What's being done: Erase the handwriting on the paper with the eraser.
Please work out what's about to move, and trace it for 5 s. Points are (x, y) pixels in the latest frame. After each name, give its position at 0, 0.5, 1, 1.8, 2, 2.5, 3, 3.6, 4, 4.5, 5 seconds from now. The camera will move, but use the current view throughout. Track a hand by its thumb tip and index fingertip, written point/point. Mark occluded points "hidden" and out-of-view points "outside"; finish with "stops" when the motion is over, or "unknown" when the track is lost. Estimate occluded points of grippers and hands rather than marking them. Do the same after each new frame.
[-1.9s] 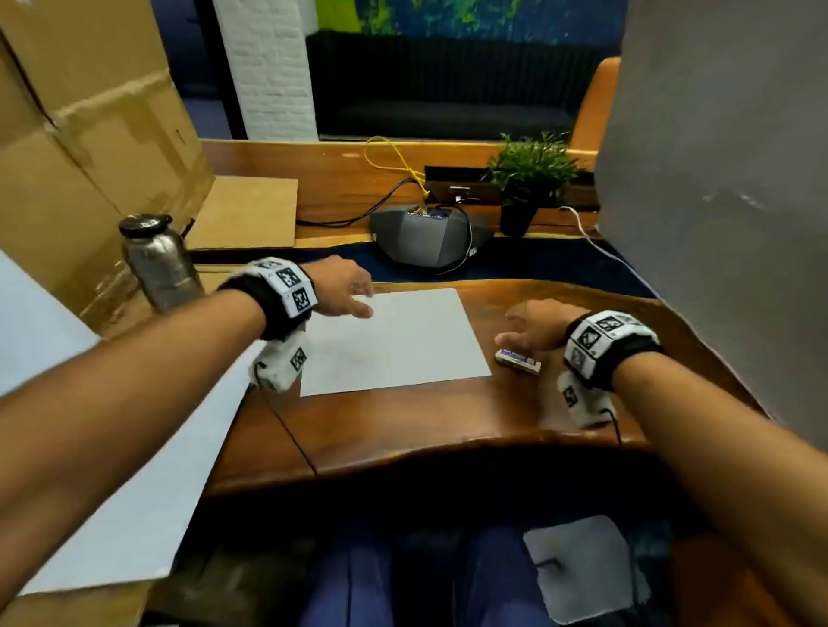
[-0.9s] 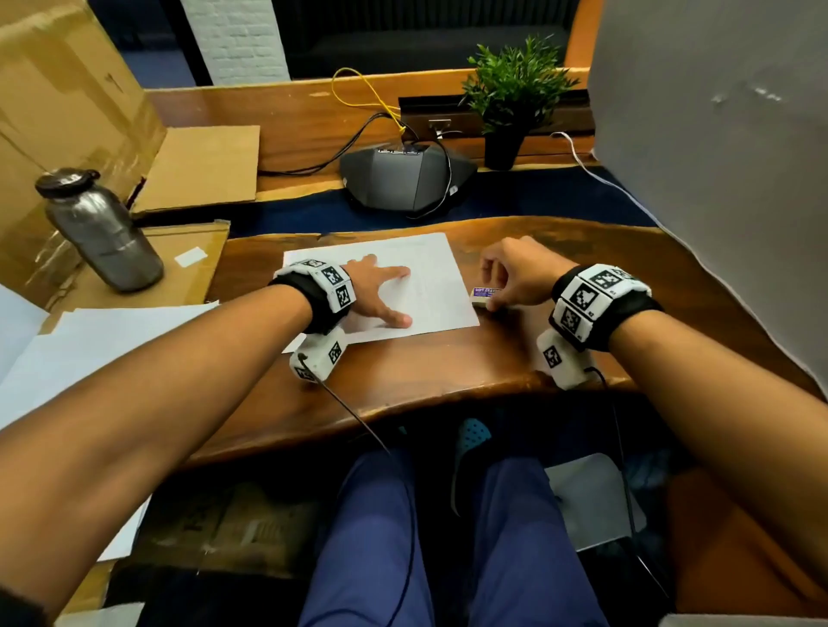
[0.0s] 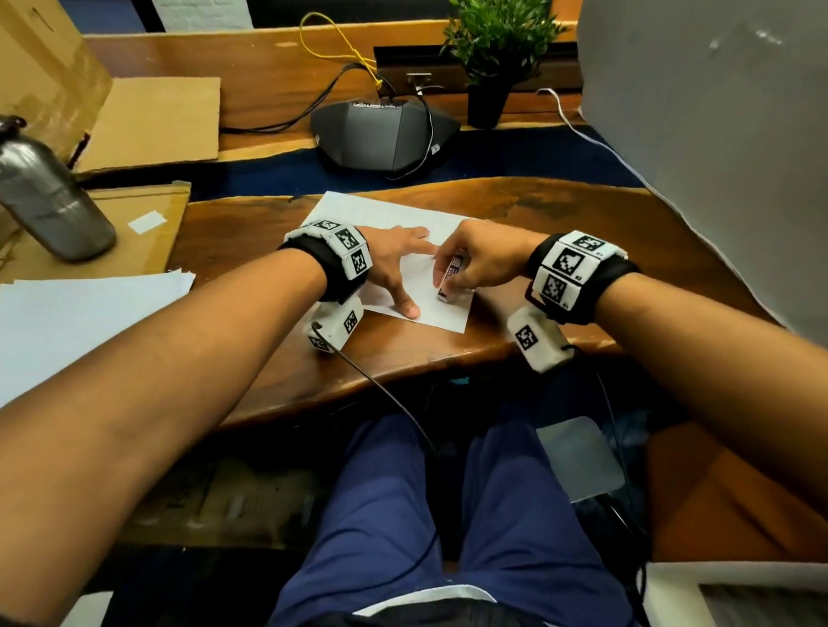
white eraser with blue-printed sleeve: (452, 277) (455, 264) (459, 259) (445, 268) (440, 266) (439, 256) (443, 251) (432, 252) (432, 247) (423, 257) (441, 227)
left hand: (417, 314)/(440, 247) (419, 315)/(442, 249) (421, 316)/(443, 250) (418, 317)/(439, 251) (417, 318)/(440, 250) (415, 320)/(439, 249) (414, 319)/(438, 242) (410, 318)/(426, 232) stops
right hand: (444, 291)/(439, 285) (440, 289)/(444, 275) (444, 280)/(448, 266) (433, 292)/(439, 283) (427, 290)/(431, 280) (426, 277)/(434, 269) (433, 271)/(441, 264) (421, 271)/(427, 261) (418, 267)/(427, 257) (415, 276)/(422, 266) (429, 250)/(438, 240)

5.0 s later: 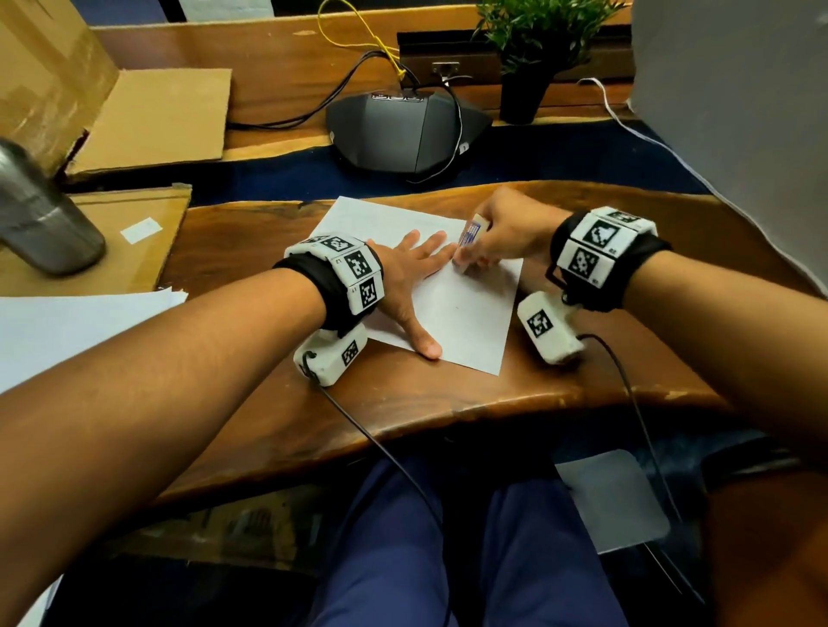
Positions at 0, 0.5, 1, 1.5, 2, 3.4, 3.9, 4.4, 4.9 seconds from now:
white eraser with blue-printed sleeve: (470, 239) (474, 229) (482, 230) (487, 240) (481, 243) (484, 266) (502, 258) (503, 264) (505, 275)
left hand: (430, 356)/(451, 246) (430, 355)/(451, 245) (429, 354)/(454, 244) (428, 354)/(460, 247) (428, 355)/(465, 250) (433, 358)/(474, 250) (431, 356)/(476, 245) (432, 358)/(489, 258) (433, 357)/(489, 256)
right hand: (454, 267)/(465, 255) (458, 253)/(469, 244) (464, 256)/(475, 246) (469, 264)/(478, 256) (465, 269)/(474, 260) (472, 290)/(478, 278) (489, 283)/(497, 275) (487, 290)/(496, 279) (487, 302)/(493, 295)

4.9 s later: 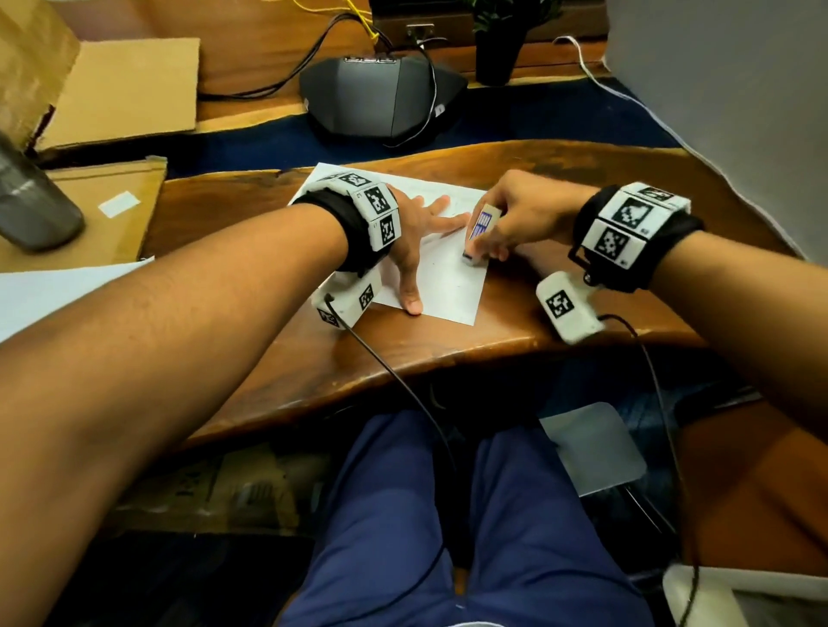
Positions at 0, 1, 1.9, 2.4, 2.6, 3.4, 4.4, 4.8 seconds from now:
white eraser with blue-printed sleeve: (481, 230) (490, 201) (482, 218) (497, 209) (477, 241) (452, 224) (427, 233) (438, 218)
left hand: (415, 312)/(467, 215) (417, 308)/(464, 211) (431, 297)/(470, 207) (433, 300)/(473, 207) (433, 299)/(468, 206) (431, 295)/(455, 197) (406, 284)/(440, 198) (408, 287)/(441, 198)
right hand: (465, 257)/(471, 251) (472, 223)/(478, 213) (470, 244)/(477, 231) (479, 237)/(487, 224) (465, 265)/(471, 254) (445, 241)/(452, 232) (419, 255)/(427, 239) (427, 246)/(437, 232)

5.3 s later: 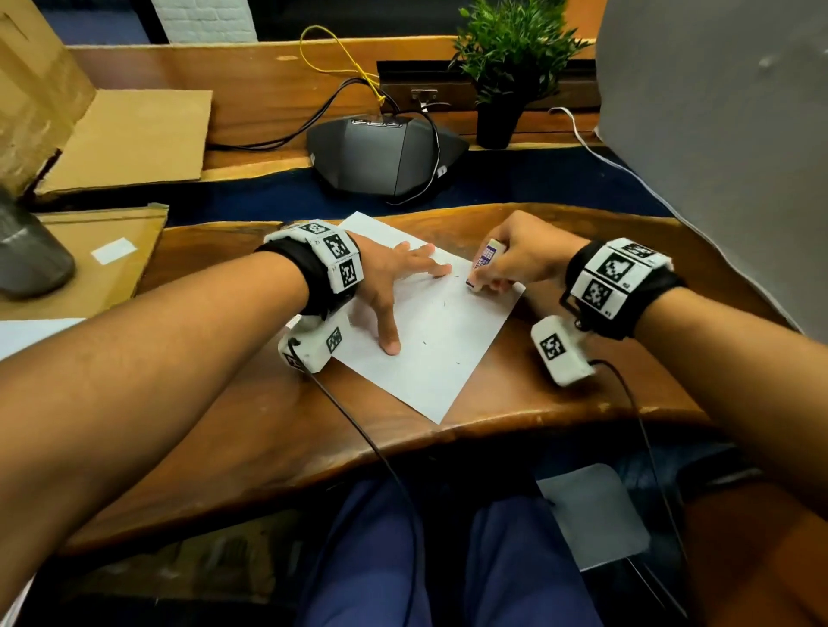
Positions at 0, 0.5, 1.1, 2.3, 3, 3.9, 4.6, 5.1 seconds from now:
white sheet of paper: (396, 303) (395, 310) (395, 308) (452, 291) stops
white eraser with blue-printed sleeve: (485, 262) (499, 293) (516, 286) (532, 322) (517, 301) (514, 297) (481, 334) (502, 286)
left hand: (395, 352)/(447, 267) (471, 356)/(478, 270) (472, 361)/(489, 273) (422, 344)/(460, 269) (467, 378)/(501, 287) (469, 379)/(499, 287) stops
right hand: (469, 283)/(478, 274) (487, 314)/(495, 305) (501, 306)/(508, 298) (521, 343)/(517, 331) (499, 320)/(504, 310) (497, 323)/(504, 307) (474, 353)/(480, 340) (488, 310)/(495, 298)

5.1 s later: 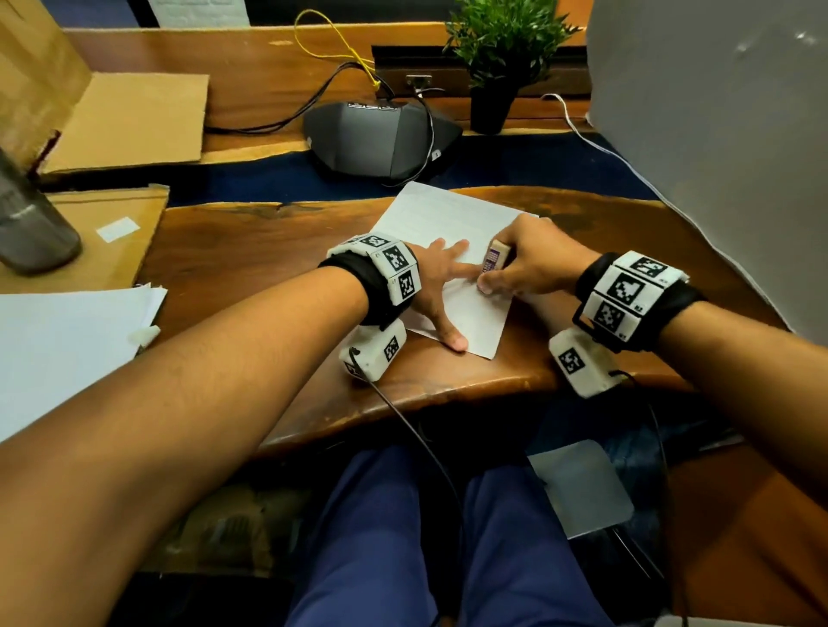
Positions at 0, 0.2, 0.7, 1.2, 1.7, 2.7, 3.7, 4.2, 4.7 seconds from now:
white sheet of paper: (444, 264) (442, 262) (445, 262) (438, 264) (437, 267) (437, 268) (439, 270) (425, 276) (426, 278)
white eraser with blue-printed sleeve: (493, 261) (493, 261) (478, 276) (496, 250) (479, 260) (469, 276) (511, 281) (514, 267) (466, 262)
left hand: (459, 348)/(485, 263) (438, 329)/(477, 257) (435, 327)/(471, 258) (450, 327)/(466, 257) (442, 329)/(463, 261) (442, 331)/(461, 258) (451, 333)/(464, 256) (451, 332)/(454, 256) (409, 341)/(438, 262)
right hand: (479, 284)/(487, 272) (478, 282)/(486, 267) (465, 294)/(470, 282) (483, 269)/(491, 254) (466, 279)/(474, 268) (459, 296)/(469, 284) (498, 298)/(508, 288) (502, 291)/(515, 282) (455, 279)/(463, 264)

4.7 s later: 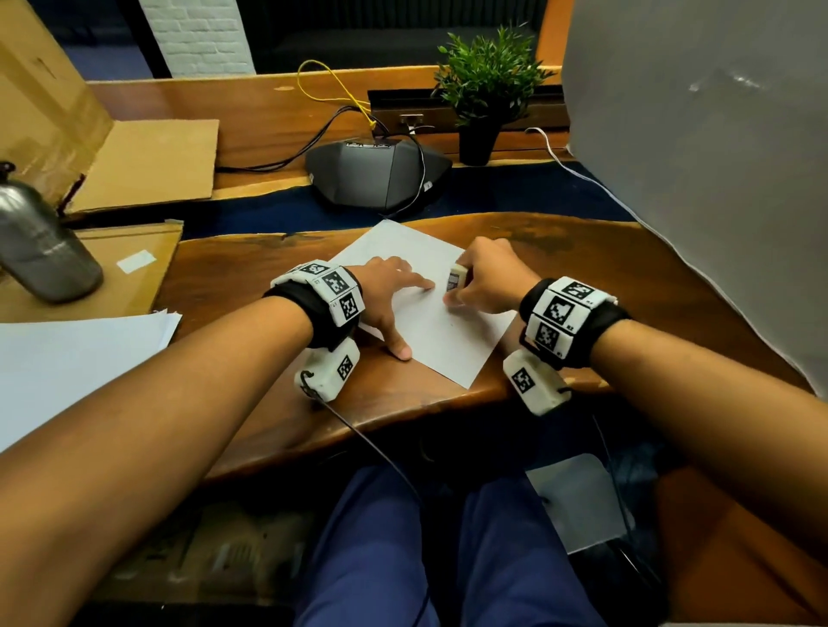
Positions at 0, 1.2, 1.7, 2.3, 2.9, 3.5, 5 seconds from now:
white sheet of paper: (419, 297) (425, 299) (423, 298) (412, 298) (398, 317) (398, 318) (390, 324)
white eraser with blue-printed sleeve: (455, 282) (433, 294) (423, 292) (475, 295) (464, 315) (477, 300) (477, 302)
left hand: (405, 356)/(430, 282) (409, 360)/(432, 277) (408, 359)/(429, 278) (412, 357)/(418, 283) (425, 359)/(453, 294) (425, 360)/(456, 294) (446, 360)/(457, 287)
right hand: (446, 298)/(454, 284) (426, 314)/(436, 305) (418, 313)/(423, 306) (466, 315)/(469, 303) (457, 336)/(463, 324) (465, 323)/(475, 307) (466, 325)/(477, 313)

